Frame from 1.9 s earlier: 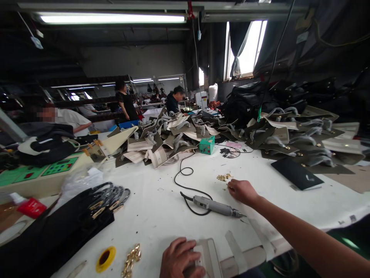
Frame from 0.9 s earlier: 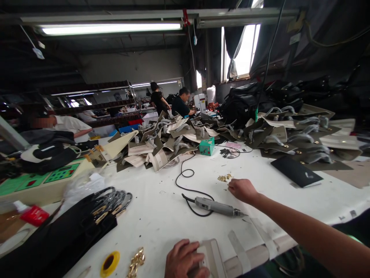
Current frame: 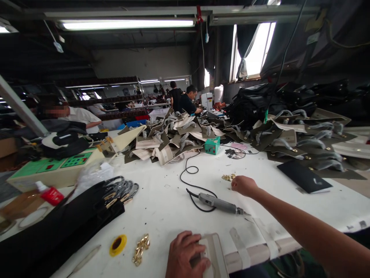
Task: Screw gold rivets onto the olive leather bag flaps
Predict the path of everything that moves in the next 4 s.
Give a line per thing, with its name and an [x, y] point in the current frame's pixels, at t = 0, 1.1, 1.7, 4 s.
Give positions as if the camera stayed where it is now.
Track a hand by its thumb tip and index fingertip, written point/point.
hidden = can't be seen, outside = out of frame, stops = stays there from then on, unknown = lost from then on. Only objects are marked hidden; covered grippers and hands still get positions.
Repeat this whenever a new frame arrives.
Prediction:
olive leather bag flap with wrapped handle: [213, 261] outside outside outside
grey corded electric screwdriver: [220, 204] [220, 204] [220, 204] [190, 236]
left hand: [201, 263]/[203, 250] [211, 262]/[208, 250] [212, 263]/[208, 248] [210, 259]/[208, 250]
right hand: [235, 189]/[233, 189] [214, 243]/[216, 247] [210, 252]/[210, 256] [193, 241]/[202, 243]

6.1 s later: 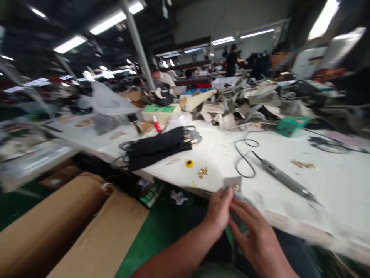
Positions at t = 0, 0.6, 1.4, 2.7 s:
olive leather bag flap with wrapped handle: [234, 212] [243, 210] [245, 211] [254, 200]
left hand: [237, 192]/[242, 199] [242, 187]/[248, 187] [248, 188]/[252, 202] [254, 191]/[254, 191]
right hand: [234, 231]/[229, 212] [252, 194]/[252, 192] [258, 200]/[250, 200] [273, 206]/[276, 194]

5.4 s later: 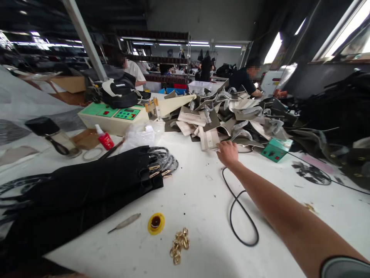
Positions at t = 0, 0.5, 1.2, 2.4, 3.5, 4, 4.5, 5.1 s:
olive leather bag flap with wrapped handle: hidden [247, 145] outside outside outside outside outside outside
right hand: [219, 151]/[216, 146] [256, 142]/[252, 142] outside outside outside outside unknown

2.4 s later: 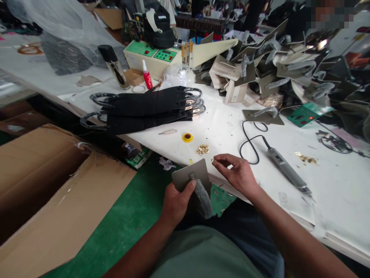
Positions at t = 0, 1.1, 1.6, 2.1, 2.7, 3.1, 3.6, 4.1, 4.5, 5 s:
olive leather bag flap with wrapped handle: [194, 189] [218, 187] [222, 185] [239, 189] [265, 210] [257, 212] [244, 206] [243, 204] [243, 205] [236, 203]
small gold ring fitting: [213, 161] [227, 187] [240, 184] [254, 186] hidden hidden hidden hidden hidden hidden
left hand: [196, 182]/[196, 180] [222, 193]/[223, 189] [229, 202]/[228, 187] [240, 215]/[238, 184] [262, 180]/[237, 155] [259, 182]/[249, 174] [243, 178]/[243, 173] [241, 177]/[241, 173] [240, 175]/[240, 168] [242, 174]/[244, 172]
right hand: [213, 164]/[212, 162] [231, 191]/[231, 183] [239, 188]/[237, 188] [245, 213]/[253, 193] [283, 188]/[267, 189] [266, 182]/[262, 188] [247, 176]/[252, 181] [246, 175]/[252, 180] [245, 174]/[250, 179] [242, 172]/[247, 177]

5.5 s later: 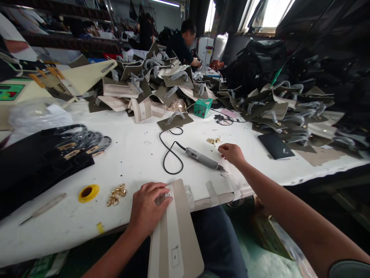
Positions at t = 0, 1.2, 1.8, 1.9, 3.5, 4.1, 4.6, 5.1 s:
olive leather bag flap with wrapped handle: [172, 234] [173, 226] [174, 228] [174, 229] [176, 231] [172, 194] [178, 236] [178, 238]
left hand: [168, 196]/[170, 192] [167, 196]/[169, 192] [167, 196]/[170, 192] [167, 196]/[169, 192] [168, 196]/[170, 191] [176, 209]/[175, 194] [171, 201]/[170, 195] [171, 200]/[170, 194]

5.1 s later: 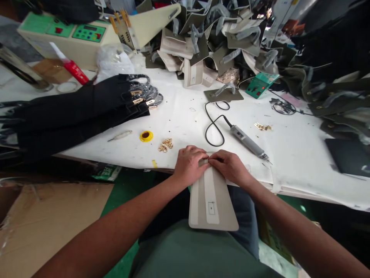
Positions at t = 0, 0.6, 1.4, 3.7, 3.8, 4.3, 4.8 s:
olive leather bag flap with wrapped handle: [211, 194] [211, 197] [211, 193] [209, 199] [213, 203] [213, 197] [213, 191]
grey corded electric screwdriver: [249, 143] [249, 143] [249, 143] [229, 135] [232, 138] [236, 143] [238, 146]
right hand: [211, 159]/[210, 163] [211, 160]/[211, 163] [244, 145]/[251, 137] [208, 143]/[214, 148] [209, 146]/[213, 151] unknown

